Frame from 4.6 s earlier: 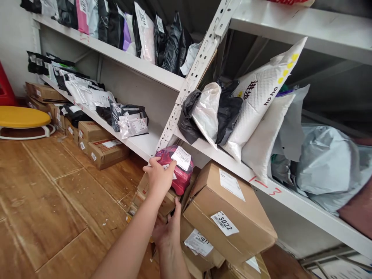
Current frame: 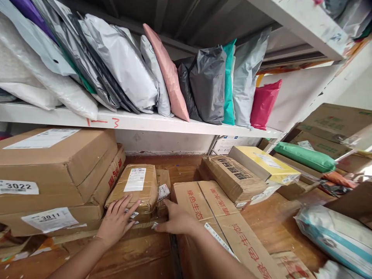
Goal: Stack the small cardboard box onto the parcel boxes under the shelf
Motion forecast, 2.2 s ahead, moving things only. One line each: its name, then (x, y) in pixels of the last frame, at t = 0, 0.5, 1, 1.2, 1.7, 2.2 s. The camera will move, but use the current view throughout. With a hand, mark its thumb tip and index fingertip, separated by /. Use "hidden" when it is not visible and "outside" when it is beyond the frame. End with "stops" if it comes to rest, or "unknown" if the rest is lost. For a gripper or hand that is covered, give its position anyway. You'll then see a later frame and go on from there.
flat cardboard box labeled 3006: (145, 221) (145, 221) (132, 223) (129, 224) (125, 221) (130, 220)
left hand: (131, 213)/(139, 201) (119, 262)/(134, 248) (118, 230)/(112, 220) (118, 231)/(114, 218) (126, 242)/(137, 223) (111, 243)/(134, 225)
right hand: (154, 228)/(156, 206) (169, 261)/(164, 245) unknown

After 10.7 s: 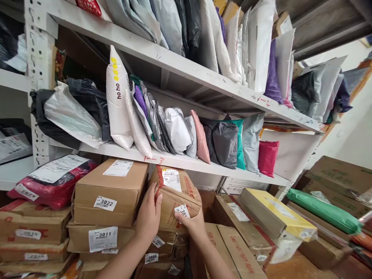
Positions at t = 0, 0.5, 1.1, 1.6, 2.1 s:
small cardboard box with red tape, labeled 3024: (174, 197) (165, 191) (165, 192) (169, 192) (166, 190)
left hand: (158, 195)/(155, 183) (124, 182)/(122, 173) (147, 182)/(147, 172) (172, 177)/(170, 170) (155, 179)/(147, 179)
right hand: (179, 208)/(192, 189) (166, 200)/(180, 183) (177, 204)/(177, 191) (179, 202)/(177, 189) (175, 200)/(179, 189)

